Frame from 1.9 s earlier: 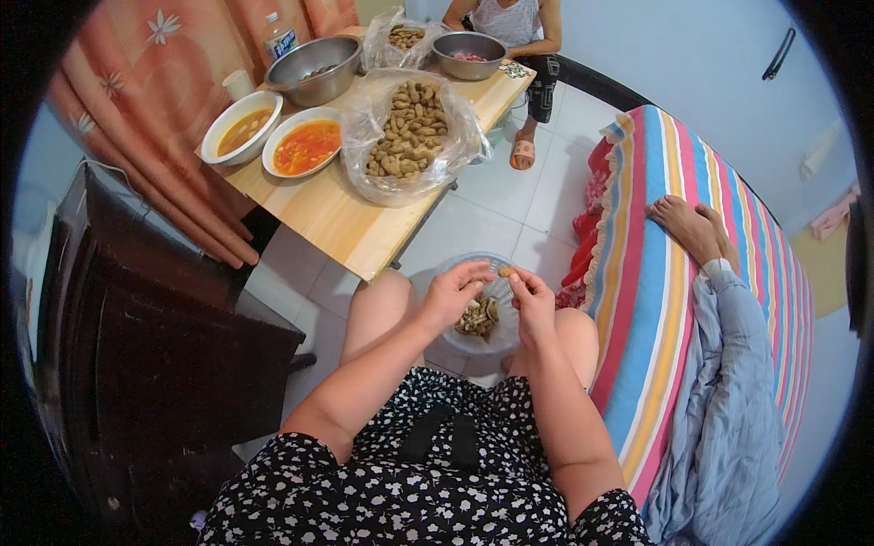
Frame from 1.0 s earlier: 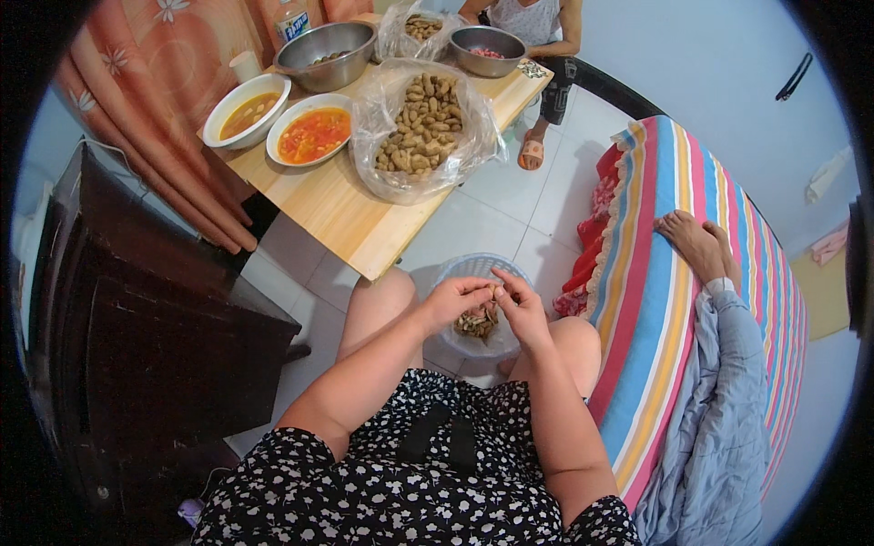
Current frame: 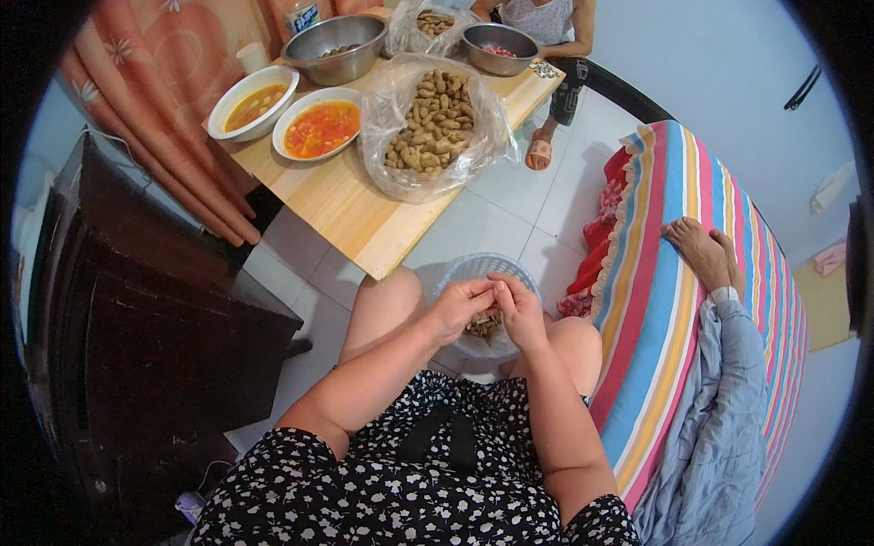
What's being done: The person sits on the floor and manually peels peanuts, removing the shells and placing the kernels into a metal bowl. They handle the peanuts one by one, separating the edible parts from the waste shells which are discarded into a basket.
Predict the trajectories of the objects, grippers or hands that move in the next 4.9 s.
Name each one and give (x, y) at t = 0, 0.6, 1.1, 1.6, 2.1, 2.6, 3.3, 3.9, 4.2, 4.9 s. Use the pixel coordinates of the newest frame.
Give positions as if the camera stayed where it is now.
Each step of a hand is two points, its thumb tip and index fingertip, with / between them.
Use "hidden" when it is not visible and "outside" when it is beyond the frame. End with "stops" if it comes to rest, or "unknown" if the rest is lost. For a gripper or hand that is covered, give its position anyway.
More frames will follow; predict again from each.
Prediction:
handful of red peanut kernels: hidden (499, 299) (495, 300) (506, 302) (516, 303) (526, 304) (522, 305) (521, 314) (520, 314) (530, 287)
left hand: (495, 291)/(507, 291) (488, 288)/(492, 278) (483, 285)/(488, 277) (487, 290)/(492, 286) (496, 304)/(501, 298) (480, 290)/(481, 284) (477, 296)/(483, 292) (471, 314)/(477, 309) (505, 306)/(513, 299) (488, 307)/(492, 305)
right hand: (499, 284)/(491, 277) (499, 280)/(481, 278) (497, 284)/(484, 280) (495, 287)/(485, 286) (502, 293)/(495, 300) (534, 289)/(527, 287) (531, 290)/(523, 292) (526, 295)/(519, 296) (528, 301)/(520, 300) (525, 269)/(516, 275)

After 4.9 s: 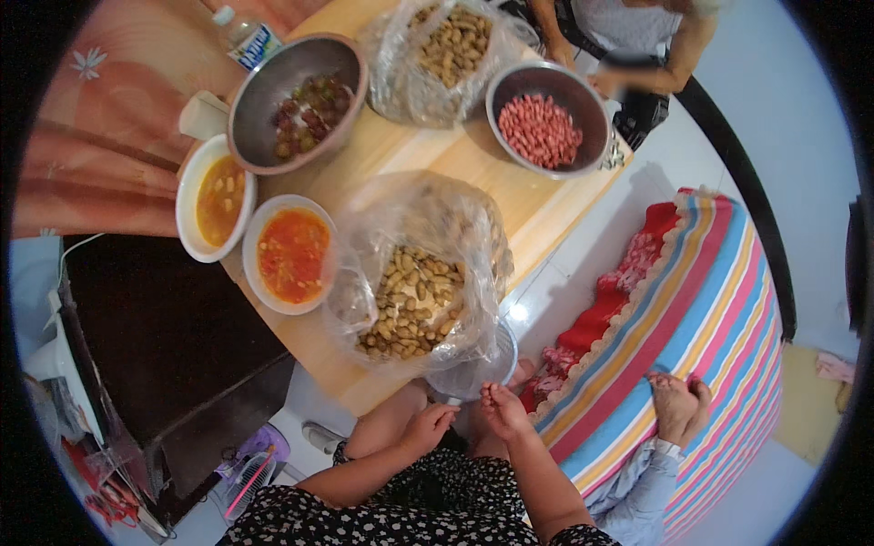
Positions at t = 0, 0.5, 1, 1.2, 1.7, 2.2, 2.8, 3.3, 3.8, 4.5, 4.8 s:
clear plastic bag of peanuts: (417, 280) (417, 280) (417, 280) (417, 280) (417, 280) (417, 280) (417, 280) (417, 280) (417, 280) (417, 304) (413, 303)
handful of red peanut kernels: (492, 404) (573, 180) hidden hidden hidden hidden hidden hidden hidden hidden hidden
left hand: (450, 415)/(456, 410) (445, 410)/(454, 401) (495, 389)/(498, 380) (529, 379)/(532, 368) (512, 381)/(513, 371) (484, 434)/(487, 421) (499, 374)/(503, 362) (472, 378)/(475, 364) (402, 352)/(364, 346) (430, 379)/(416, 362) (414, 409)/(404, 398)
right hand: (495, 384)/(486, 386) (587, 160)/(573, 152) (610, 143)/(582, 137) (621, 168)/(596, 159) (576, 244)/(552, 238) (560, 328)/(544, 332) (568, 324)/(555, 324) (568, 333)/(555, 329) (490, 301)/(485, 298) (527, 306)/(516, 304) (496, 332)/(482, 322)

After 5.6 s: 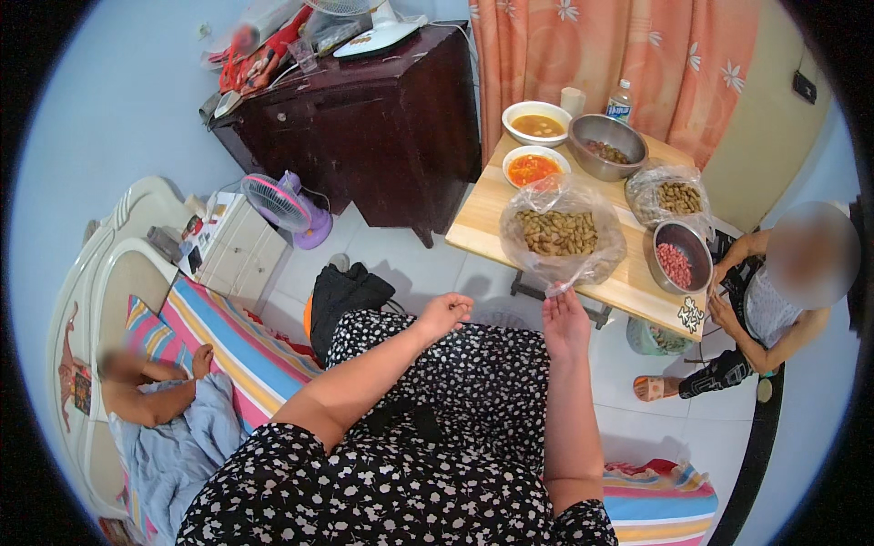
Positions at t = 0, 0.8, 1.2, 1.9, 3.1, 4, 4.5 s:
left hand: (464, 308)/(471, 304) (458, 313)/(464, 310) (457, 315)/(462, 314) (489, 320)/(496, 318) (458, 322)/(465, 319) (453, 328)/(460, 325) (456, 332)/(463, 329)
right hand: (571, 290)/(564, 282) (572, 298)/(564, 287) (562, 302)/(556, 291) (550, 301)/(544, 293) (522, 304)/(515, 296) (511, 302)/(505, 292) (519, 306)/(513, 299)

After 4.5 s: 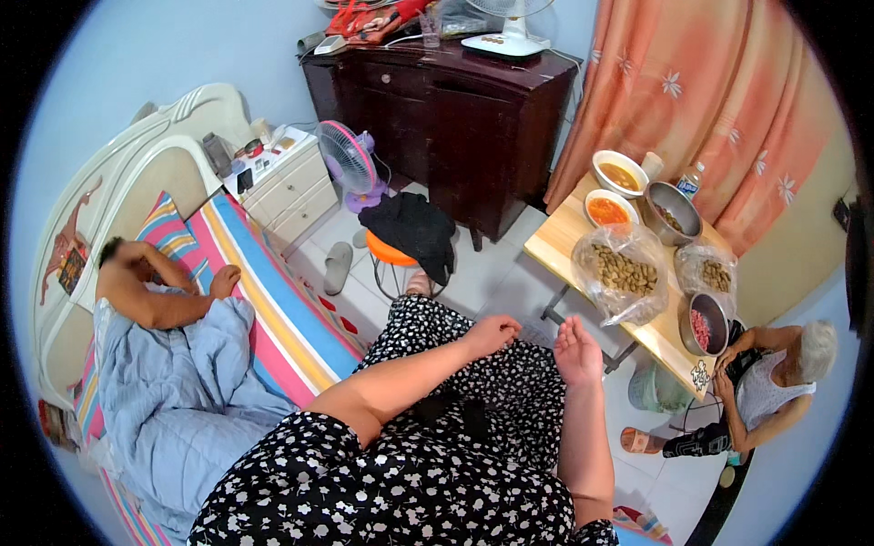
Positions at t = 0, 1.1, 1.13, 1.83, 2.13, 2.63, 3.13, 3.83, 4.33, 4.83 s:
pale blue plastic waste basket: (542, 337) (542, 337) (542, 337) (542, 337) (542, 337) (542, 337) (542, 337) (542, 337) (562, 340) (581, 343)
left hand: (513, 331)/(518, 330) (515, 322)/(520, 324) (514, 322)/(520, 323) (513, 325)/(518, 326) (520, 335)/(526, 337) (512, 320)/(519, 320) (531, 325)/(534, 323) (525, 340)/(532, 334) (534, 325)/(535, 318) (506, 353)/(507, 350)
right hand: (579, 322)/(573, 315) (597, 356)/(592, 350) (597, 355)/(593, 349) (600, 360)/(596, 354) (598, 378)/(595, 373) (568, 379)/(564, 373) (578, 365)/(577, 362) (561, 364)/(556, 364) (555, 363)/(547, 366) (565, 357)/(563, 356)

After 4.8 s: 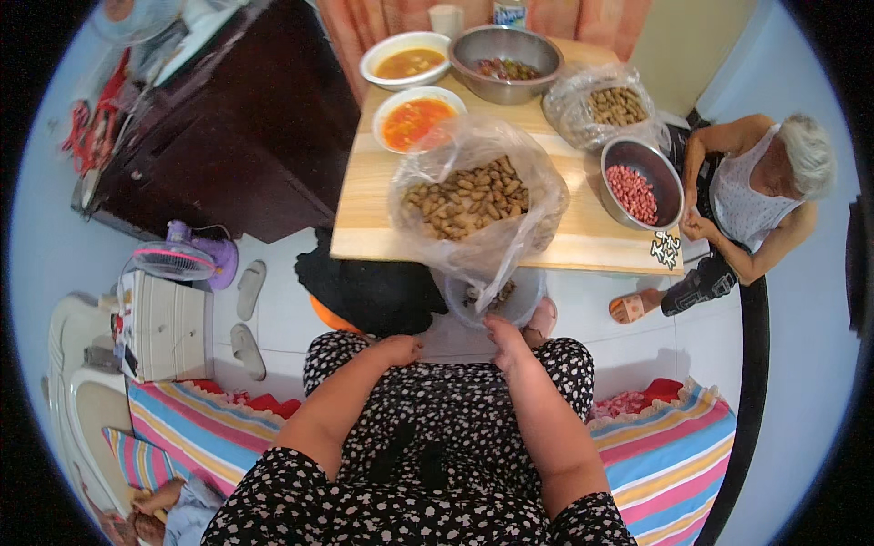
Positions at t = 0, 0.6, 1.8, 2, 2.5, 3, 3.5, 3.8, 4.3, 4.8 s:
clear plastic bag of peanuts: (475, 201) (475, 201) (534, 177) (531, 189) (514, 195) (508, 199) stops
small bunch of peanut pods: hidden hidden hidden hidden hidden hidden hidden (487, 189) (342, 319) (332, 344)
left hand: (420, 350)/(421, 342) (406, 364)/(416, 353) (463, 135)/(474, 131) (462, 172)/(468, 173) (427, 198)/(434, 194) (517, 196)/(537, 180) (516, 192)/(521, 184) (487, 170)/(491, 160) (330, 316)/(354, 316) (316, 344)/(339, 341)
right hand: (481, 321)/(481, 313) (459, 314)/(450, 313) (600, 268)/(593, 257) (591, 276)/(584, 266) (570, 289)/(560, 273) (555, 311)/(544, 285) (557, 333)/(547, 305) (560, 358)/(554, 333) (555, 400)/(552, 376) (564, 411)/(564, 388)

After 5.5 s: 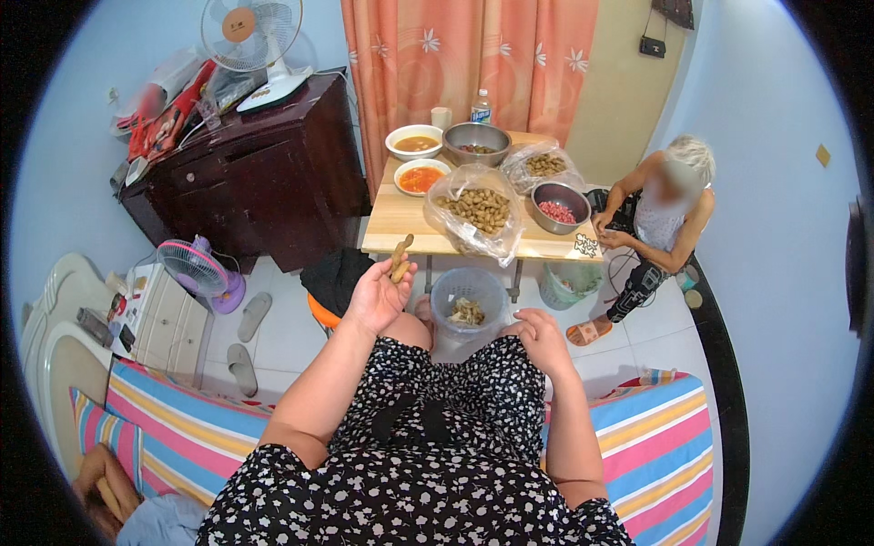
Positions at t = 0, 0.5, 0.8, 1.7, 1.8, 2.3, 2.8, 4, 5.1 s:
small bunch of peanut pods: (400, 259) (398, 261) (413, 272) (473, 316) (481, 320) (522, 333) (545, 365) (535, 368) (491, 289)
left hand: (387, 261)/(404, 258) (388, 262)/(404, 260) (400, 269)/(416, 269) (471, 321)/(472, 326) (477, 331)/(478, 335) (424, 344)/(426, 338) (405, 372)/(400, 371) (467, 384)/(472, 375) (482, 287)/(492, 275)
right hand: (527, 329)/(521, 316) (529, 334)/(523, 323) (518, 328)/(513, 317) (486, 309)/(485, 287) (490, 315)/(484, 296) (524, 342)/(521, 331) (546, 369)/(544, 365) (525, 372)/(525, 370) (508, 307)/(502, 299)

